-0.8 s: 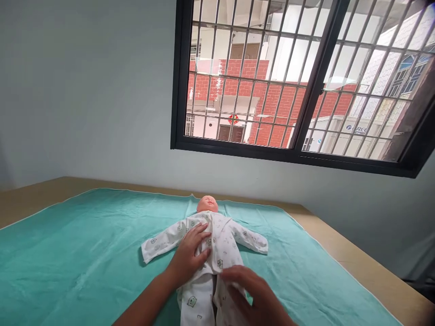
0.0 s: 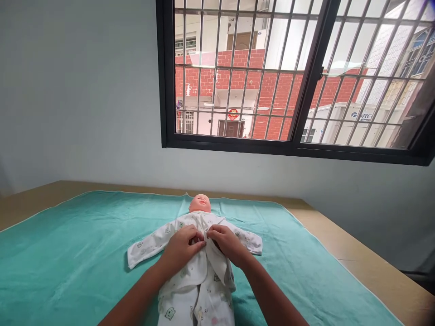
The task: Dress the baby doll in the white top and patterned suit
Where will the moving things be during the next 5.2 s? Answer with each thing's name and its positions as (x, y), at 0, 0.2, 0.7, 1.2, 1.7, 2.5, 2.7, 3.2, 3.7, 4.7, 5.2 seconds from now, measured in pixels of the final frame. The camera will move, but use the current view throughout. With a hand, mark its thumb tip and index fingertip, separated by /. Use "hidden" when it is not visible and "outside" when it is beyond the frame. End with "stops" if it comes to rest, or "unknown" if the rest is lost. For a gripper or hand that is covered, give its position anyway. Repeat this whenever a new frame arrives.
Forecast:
left hand: (205, 241)/(202, 243) (203, 243)/(201, 245) (202, 235)/(196, 241) (201, 235)/(197, 239) (201, 236)/(198, 240) (200, 236)/(197, 241) (201, 236)/(198, 241) (198, 239)/(196, 243) (197, 237)/(195, 234) (192, 228)/(195, 221) (197, 230)/(199, 230)
right hand: (209, 235)/(212, 241) (205, 239)/(209, 244) (202, 231)/(205, 240) (201, 233)/(204, 241) (203, 231)/(206, 239) (202, 234)/(206, 243) (200, 242)/(203, 239) (192, 246)/(202, 241) (197, 239)/(201, 240) (208, 222)/(209, 221) (198, 227)/(202, 233)

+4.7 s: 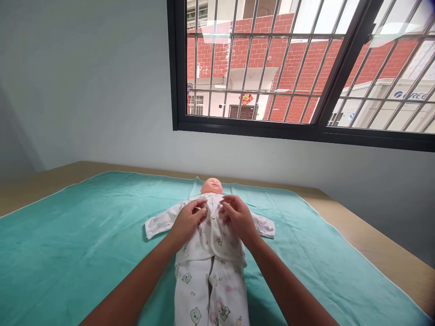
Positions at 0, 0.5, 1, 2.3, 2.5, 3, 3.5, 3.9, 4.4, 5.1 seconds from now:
left hand: (206, 208)/(209, 202) (211, 210)/(212, 211) (216, 202)/(211, 206) (218, 198)/(216, 203) (218, 199)/(217, 202) (217, 198)/(215, 203) (216, 201)/(215, 203) (214, 200)/(213, 197) (213, 200)/(212, 197) (207, 200)/(208, 193)
right hand: (223, 204)/(223, 203) (212, 208)/(215, 214) (219, 197)/(220, 200) (221, 199)/(220, 201) (221, 200)/(219, 201) (216, 203)/(218, 203) (216, 204)/(217, 203) (217, 204)/(216, 205) (216, 207)/(215, 205) (219, 205)/(217, 199)

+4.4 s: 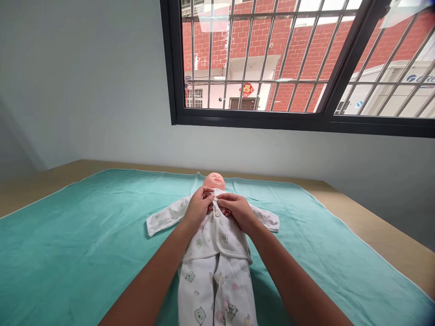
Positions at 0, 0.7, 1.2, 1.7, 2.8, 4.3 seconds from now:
left hand: (215, 195)/(214, 192) (209, 196)/(210, 189) (212, 196)/(214, 186) (220, 192)/(218, 194) (215, 185)/(217, 185) (215, 188)/(213, 184)
right hand: (218, 202)/(217, 201) (221, 201)/(219, 194) (214, 192)/(221, 198) (218, 192)/(217, 195) (218, 185)/(216, 187) (214, 189)/(213, 187)

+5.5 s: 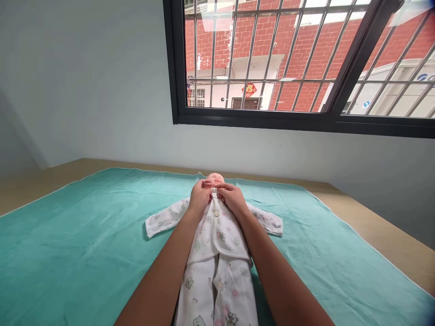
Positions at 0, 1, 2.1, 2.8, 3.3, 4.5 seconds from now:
left hand: (212, 192)/(213, 183) (214, 194)/(213, 183) (213, 193)/(212, 184) (217, 192)/(216, 184) (213, 191)/(214, 184) (187, 201)/(186, 208)
right hand: (219, 192)/(213, 188) (221, 193)/(215, 191) (217, 191)/(216, 192) (218, 191)/(217, 191) (218, 191)/(218, 191) (242, 202)/(244, 210)

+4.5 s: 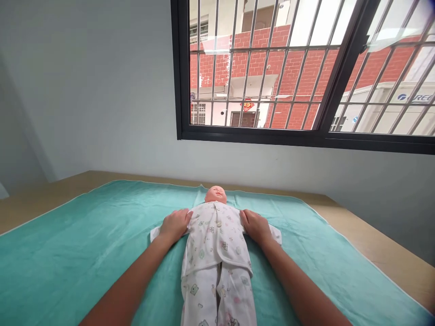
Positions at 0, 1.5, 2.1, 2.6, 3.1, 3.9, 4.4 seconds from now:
left hand: (190, 214)/(189, 220) (150, 221)/(149, 226) (148, 213)/(149, 213) (145, 219)/(146, 218) (175, 226)/(177, 213) (185, 242)/(194, 223) (183, 239)/(192, 232)
right hand: (242, 214)/(243, 222) (277, 221)/(281, 232) (273, 217)/(279, 225) (282, 224)/(281, 225) (250, 225)/(249, 215) (243, 234)/(234, 221) (244, 233)/(234, 222)

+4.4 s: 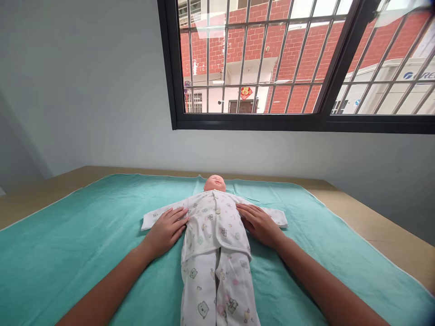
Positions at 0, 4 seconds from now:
right hand: (244, 219)/(233, 209) (248, 265)/(258, 288)

